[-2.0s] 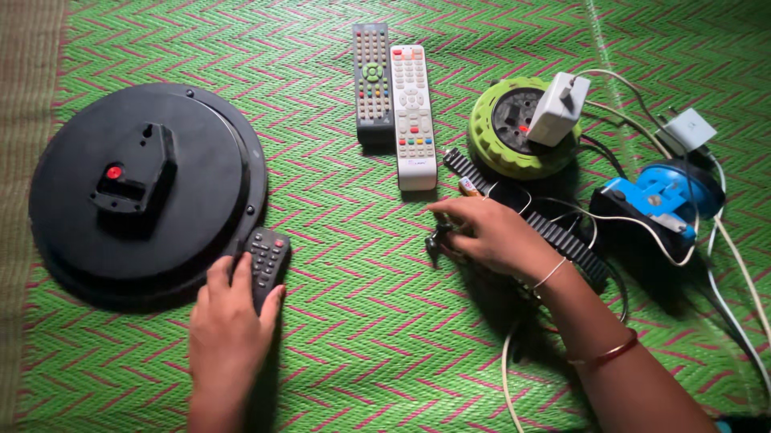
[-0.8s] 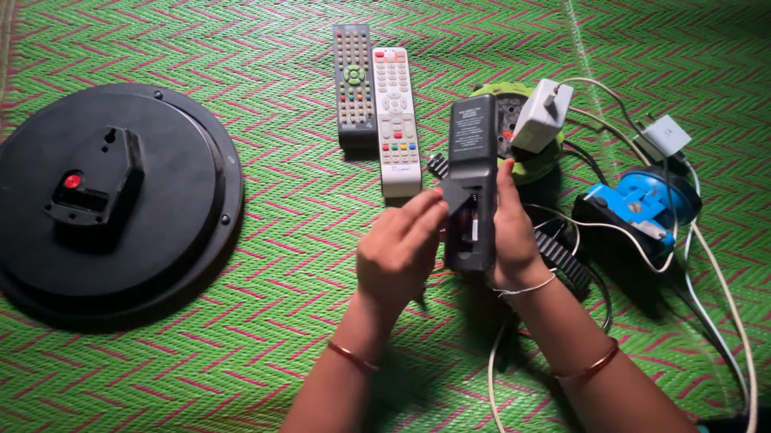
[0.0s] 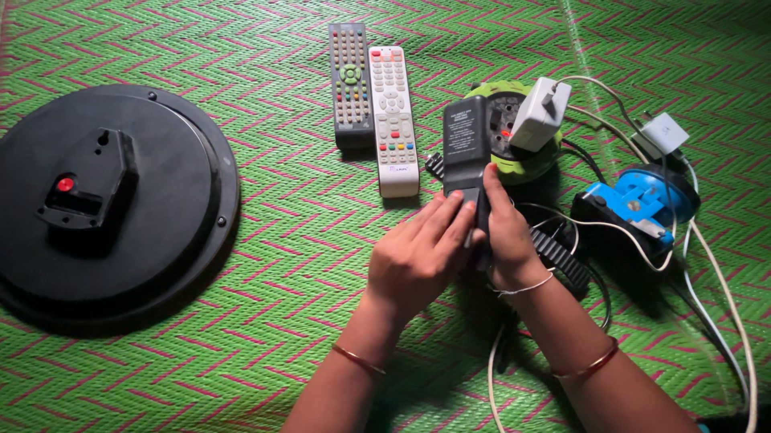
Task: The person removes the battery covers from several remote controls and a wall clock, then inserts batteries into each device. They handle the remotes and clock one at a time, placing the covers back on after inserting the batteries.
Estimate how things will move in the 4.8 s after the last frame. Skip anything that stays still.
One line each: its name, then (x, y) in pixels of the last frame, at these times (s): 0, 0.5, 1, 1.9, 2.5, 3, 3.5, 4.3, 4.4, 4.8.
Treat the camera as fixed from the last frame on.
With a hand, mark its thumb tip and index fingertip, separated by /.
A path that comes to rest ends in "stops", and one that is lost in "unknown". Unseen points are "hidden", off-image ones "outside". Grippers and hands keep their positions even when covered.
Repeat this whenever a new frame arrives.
black remote control: (466, 180) (468, 173) (471, 168) (431, 150) (318, 100) (313, 93) (316, 77) stops
round wall clock: (106, 203) (106, 203) (106, 203) (106, 203) (106, 203) (106, 203) (106, 203) (132, 211) (164, 223) (282, 275)
left hand: (474, 233)/(469, 201) (487, 244)/(471, 196) (489, 244)/(482, 182) (423, 196)/(416, 147) (319, 149)/(298, 124) (321, 155)/(286, 121) (326, 159)/(297, 113) (171, 169)/(104, 143) (203, 187)/(141, 157) (325, 238)/(262, 199)
right hand: (493, 162)/(453, 186) (497, 163)/(462, 179) (497, 167)/(457, 170) (515, 167)/(455, 150) (428, 230)/(420, 210) (439, 256)/(432, 244) (438, 232)/(434, 205) (441, 229)/(438, 203) (441, 226)/(439, 206) (433, 225)/(433, 202)

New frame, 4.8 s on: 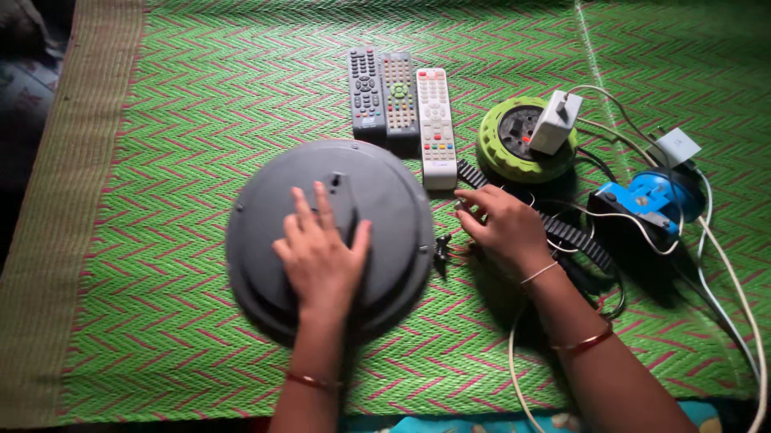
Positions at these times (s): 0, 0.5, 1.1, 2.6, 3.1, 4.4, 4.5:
round wall clock: (330, 241) (390, 244) stops
yellow and silver AA battery: hidden (445, 227) (423, 230) (396, 233) (387, 237) stops
left hand: (363, 222)/(316, 183) (356, 240)/(360, 212) (405, 256)/(389, 222) (388, 246)/(379, 226) (385, 245)/(373, 224) (365, 268)/(372, 231) (366, 267)/(372, 231)
right hand: (457, 212)/(457, 195) (449, 225)/(457, 208) (443, 225)/(436, 210) (421, 245)/(418, 226) (413, 245)/(410, 232) (413, 257)/(400, 237) (415, 258)/(399, 237)

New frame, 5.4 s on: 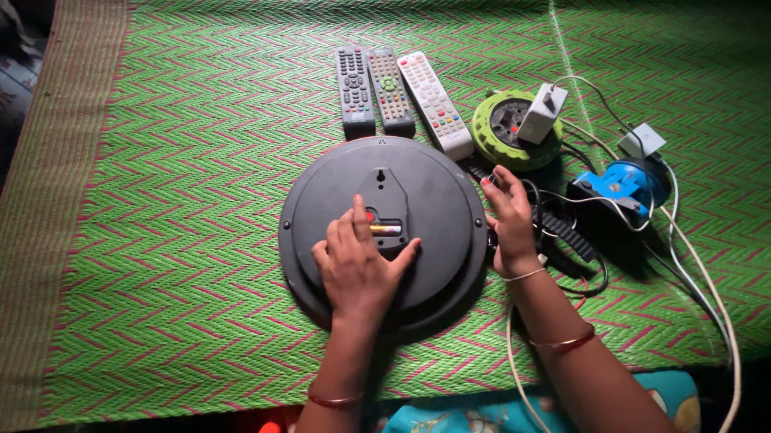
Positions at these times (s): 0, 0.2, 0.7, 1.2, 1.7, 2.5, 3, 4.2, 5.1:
round wall clock: (383, 235) (383, 231) (408, 213) (370, 221) (375, 219) (345, 192) (399, 224) stops
left hand: (416, 243)/(356, 197) (406, 238)/(349, 200) (387, 255)/(361, 201) (368, 258)/(390, 218) (369, 253)/(395, 214) (354, 232)/(379, 193) (410, 241)/(369, 185) (404, 231)/(387, 196) (405, 236)/(382, 205)
right hand: (490, 185)/(496, 169) (522, 177)/(509, 165) (505, 183)/(478, 174) (488, 179)/(473, 171) (489, 181)/(472, 171) (497, 181)/(484, 168) (532, 179)/(484, 171) (442, 214)/(465, 176) (429, 225)/(456, 177)

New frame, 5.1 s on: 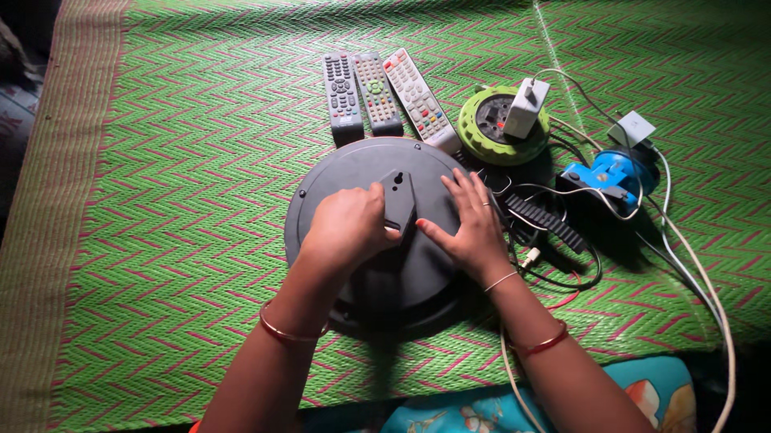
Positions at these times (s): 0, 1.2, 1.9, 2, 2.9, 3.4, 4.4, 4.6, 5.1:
left hand: (396, 239)/(372, 209) (399, 230)/(390, 178) (394, 236)/(379, 181) (398, 233)/(379, 182) (399, 233)/(384, 187) (354, 211)/(350, 199) (369, 251)/(356, 224) (376, 247)/(356, 221) (387, 235)/(374, 220)
right hand: (420, 226)/(446, 177) (389, 253)/(421, 177) (387, 259)/(423, 178) (386, 258)/(422, 176) (383, 258)/(419, 177) (386, 260)/(422, 178) (383, 261)/(416, 182) (385, 260)/(416, 182) (392, 255)/(415, 182)

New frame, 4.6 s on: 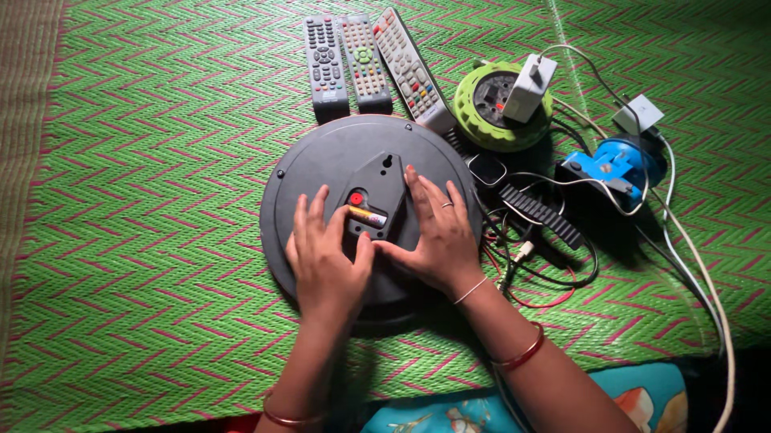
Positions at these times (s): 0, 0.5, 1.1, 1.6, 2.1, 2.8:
left hand: (367, 236)/(346, 208) (379, 223)/(366, 207) (392, 211)/(388, 189) (396, 205)/(396, 179) (383, 241)/(389, 210) (350, 203)/(350, 184)

